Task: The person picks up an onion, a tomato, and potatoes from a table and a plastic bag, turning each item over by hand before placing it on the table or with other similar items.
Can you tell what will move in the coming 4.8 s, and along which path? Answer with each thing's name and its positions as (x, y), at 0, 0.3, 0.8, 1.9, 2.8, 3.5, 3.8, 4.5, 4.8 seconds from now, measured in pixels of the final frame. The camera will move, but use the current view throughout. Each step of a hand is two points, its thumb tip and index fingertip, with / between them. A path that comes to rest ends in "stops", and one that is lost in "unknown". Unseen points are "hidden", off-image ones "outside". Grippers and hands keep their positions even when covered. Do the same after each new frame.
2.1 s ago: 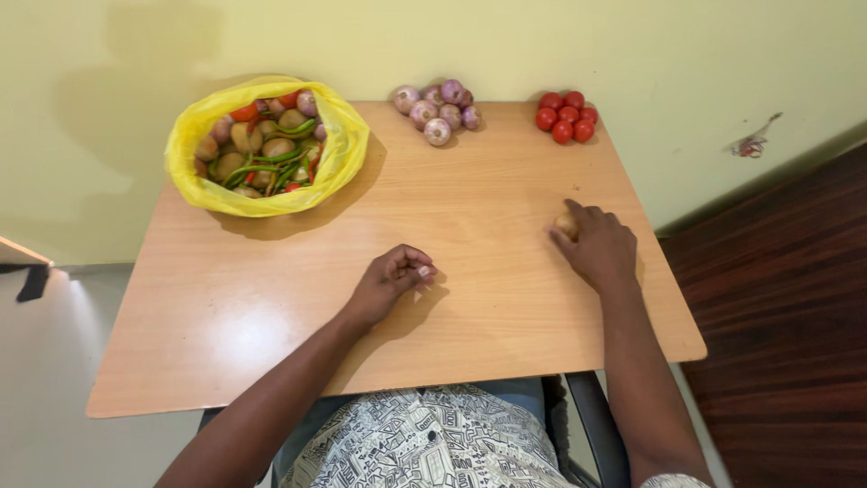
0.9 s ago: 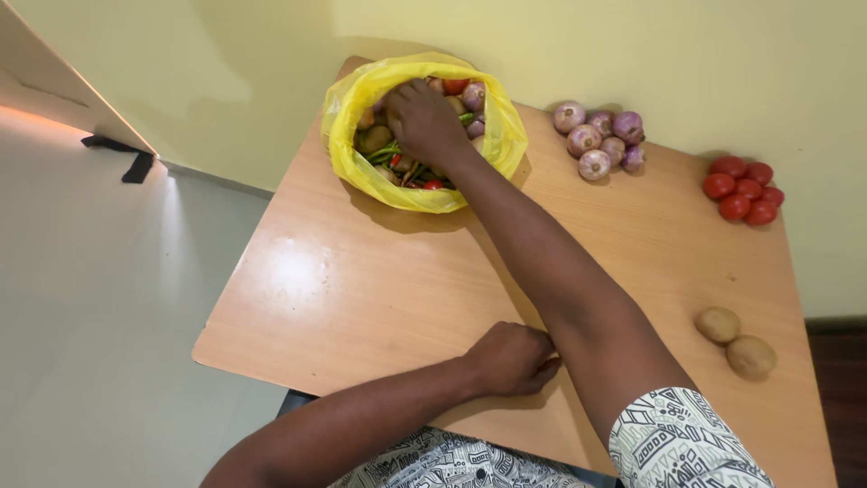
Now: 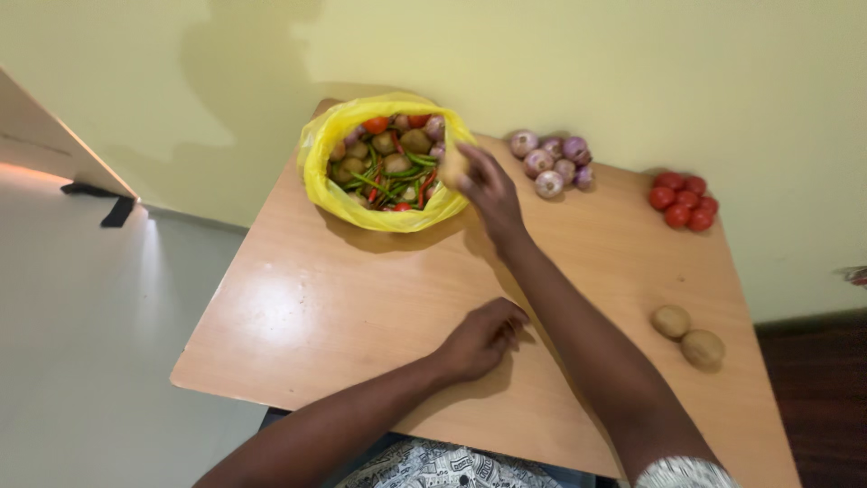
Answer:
light brown oval potato: (454, 165) (528, 292) (505, 315) (511, 316) (513, 314) (510, 317) (508, 314) (508, 315) (509, 321)
left hand: (500, 335)/(523, 323) (494, 298)/(497, 277) (506, 327)/(512, 296) (507, 326)/(510, 301) (504, 326)/(506, 300) (504, 328)/(505, 306) (506, 325)/(503, 311) (500, 310)/(502, 302) (503, 321)/(501, 312)
right hand: (455, 179)/(458, 146) (516, 310)/(526, 272) (504, 341)/(504, 306) (505, 334)/(518, 290) (507, 338)/(524, 288) (502, 343)/(519, 291) (507, 344)/(518, 300) (511, 339)/(524, 303) (505, 346)/(522, 300)

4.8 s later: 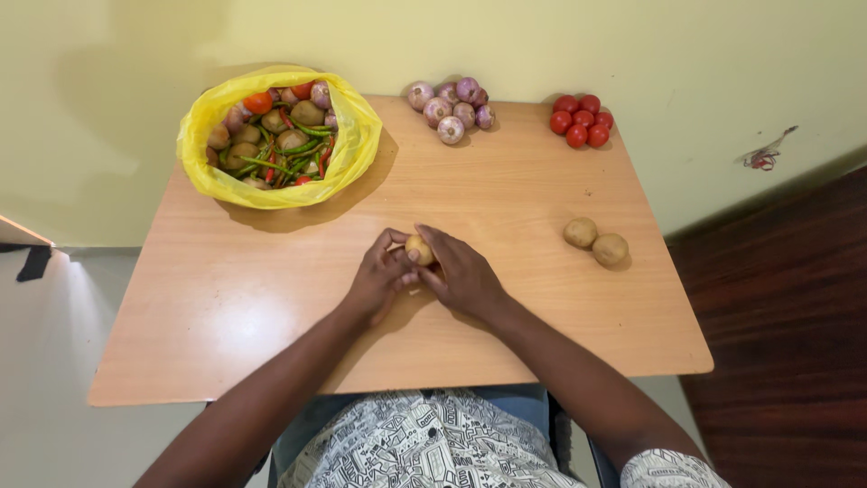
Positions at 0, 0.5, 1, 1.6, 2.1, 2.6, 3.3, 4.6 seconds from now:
light brown oval potato: (419, 249) (416, 279) (421, 241) (415, 244) (416, 249) (421, 248) (413, 251) (422, 250)
left hand: (413, 251)/(413, 244) (411, 281)/(414, 279) (418, 241)/(420, 240) (418, 246)/(418, 242) (406, 238)/(415, 244) (414, 251)/(418, 244) (420, 251)/(421, 244) (424, 268)/(418, 234)
right hand: (419, 273)/(421, 224) (411, 304)/(418, 255) (420, 268)/(423, 222) (420, 265)/(411, 218) (414, 269)/(412, 225) (418, 271)/(421, 221) (421, 271)/(412, 234) (421, 273)/(419, 217)

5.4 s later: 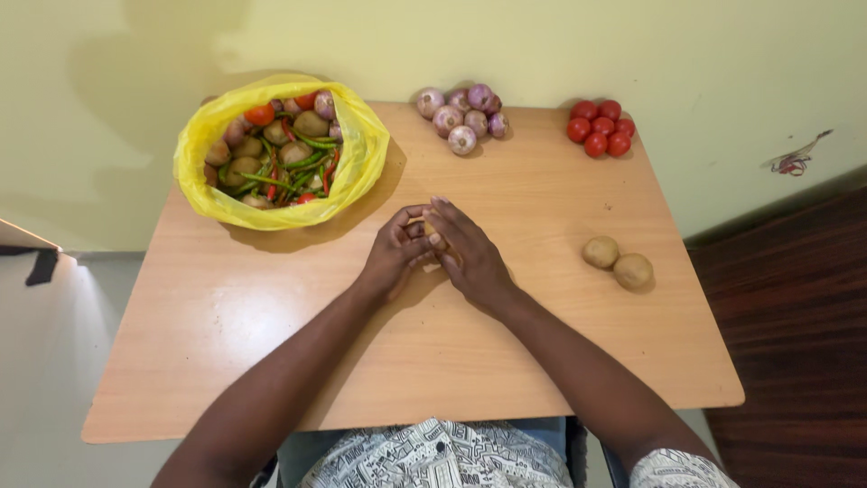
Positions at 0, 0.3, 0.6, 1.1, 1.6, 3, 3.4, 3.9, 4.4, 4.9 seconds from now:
left hand: (434, 238)/(435, 211) (437, 248)/(428, 215) (439, 249)/(430, 218) (431, 231)/(432, 221) (435, 243)/(439, 225) (444, 264)/(436, 225) (439, 250)/(440, 236) (423, 236)/(429, 219) (404, 225)/(415, 227) (401, 223)/(423, 230)
right hand: (441, 257)/(430, 209) (435, 257)/(438, 201) (439, 261)/(438, 207) (434, 262)/(439, 210) (439, 256)/(437, 220) (434, 273)/(439, 216) (433, 257)/(428, 230) (440, 254)/(446, 214) (433, 254)/(436, 223) (426, 260)/(425, 220)

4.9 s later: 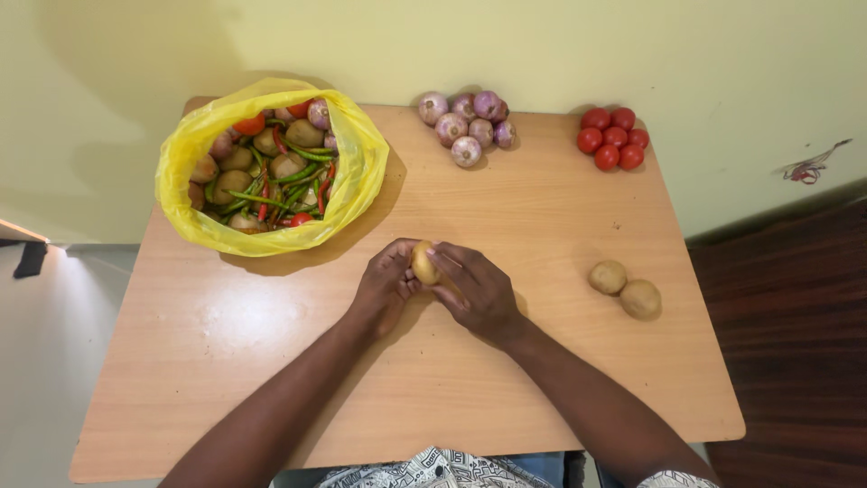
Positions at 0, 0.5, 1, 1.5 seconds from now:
left hand: (404, 247)/(428, 252) (434, 278)/(433, 237) stops
right hand: (430, 287)/(430, 249) (436, 289)/(444, 230) (435, 292)/(445, 231) (437, 290)/(436, 243)

